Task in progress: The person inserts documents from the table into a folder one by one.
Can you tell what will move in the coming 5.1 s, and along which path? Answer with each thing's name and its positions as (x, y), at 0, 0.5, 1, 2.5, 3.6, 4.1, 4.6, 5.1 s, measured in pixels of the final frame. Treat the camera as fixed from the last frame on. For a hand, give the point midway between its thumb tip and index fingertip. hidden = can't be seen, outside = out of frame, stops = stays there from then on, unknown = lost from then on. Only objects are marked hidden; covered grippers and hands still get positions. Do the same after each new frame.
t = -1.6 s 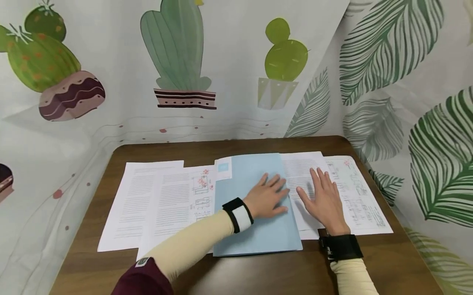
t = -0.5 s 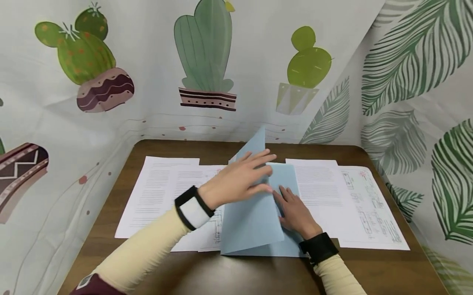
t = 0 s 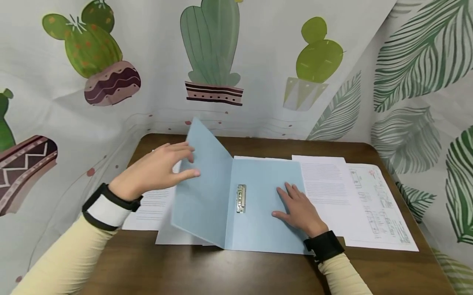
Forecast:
light blue folder: (240, 198) (231, 202) stops
left hand: (192, 170) (193, 185) (224, 195) unknown
right hand: (272, 201) (273, 201) (273, 200) (245, 195) (242, 193) (232, 188) (235, 173) (236, 175)

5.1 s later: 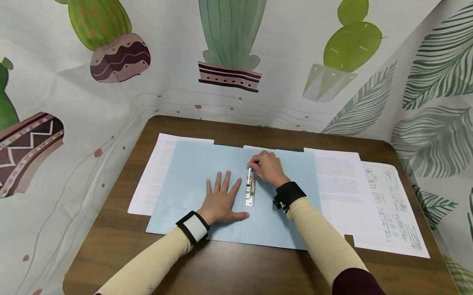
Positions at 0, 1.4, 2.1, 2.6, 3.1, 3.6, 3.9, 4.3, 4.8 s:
right hand: (246, 167) (291, 197) unknown

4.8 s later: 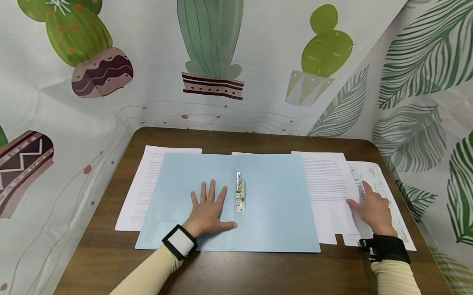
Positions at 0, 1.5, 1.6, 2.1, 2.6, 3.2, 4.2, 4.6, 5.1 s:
printed text sheet: (325, 192) (328, 191) (328, 191) (330, 190) (339, 185) (359, 164) (337, 161) (318, 171) (302, 178)
right hand: (353, 193) (358, 194) (359, 194) (361, 195) (370, 187) (400, 169) (372, 173) (350, 179) (332, 184)

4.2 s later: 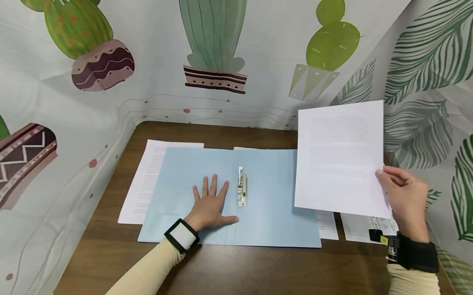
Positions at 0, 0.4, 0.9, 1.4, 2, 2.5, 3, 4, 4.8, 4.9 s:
printed text sheet: (341, 157) (321, 167) (304, 175) (291, 183) (279, 186) (278, 188) (277, 191) stops
right hand: (376, 170) (353, 176) (335, 181) (319, 185) (308, 188) (306, 190) (304, 192) (303, 194) (302, 197) (302, 198)

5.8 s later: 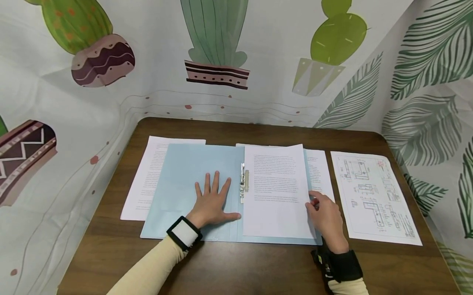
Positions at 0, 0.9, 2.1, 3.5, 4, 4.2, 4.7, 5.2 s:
right hand: (305, 198) (306, 198) (305, 199) (360, 173) (380, 178) (385, 182) (389, 187) (386, 190)

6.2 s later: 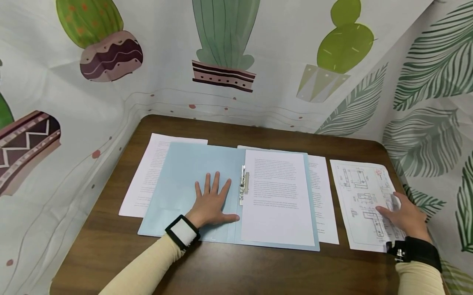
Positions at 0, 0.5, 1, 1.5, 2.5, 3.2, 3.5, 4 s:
technical drawing sheet: (369, 206) (369, 206) (370, 205) (370, 205) (367, 206) (389, 193) (395, 184) (366, 182)
right hand: (385, 200) (385, 202) (387, 198) (392, 197) (397, 206) (429, 194) (436, 189) (401, 183)

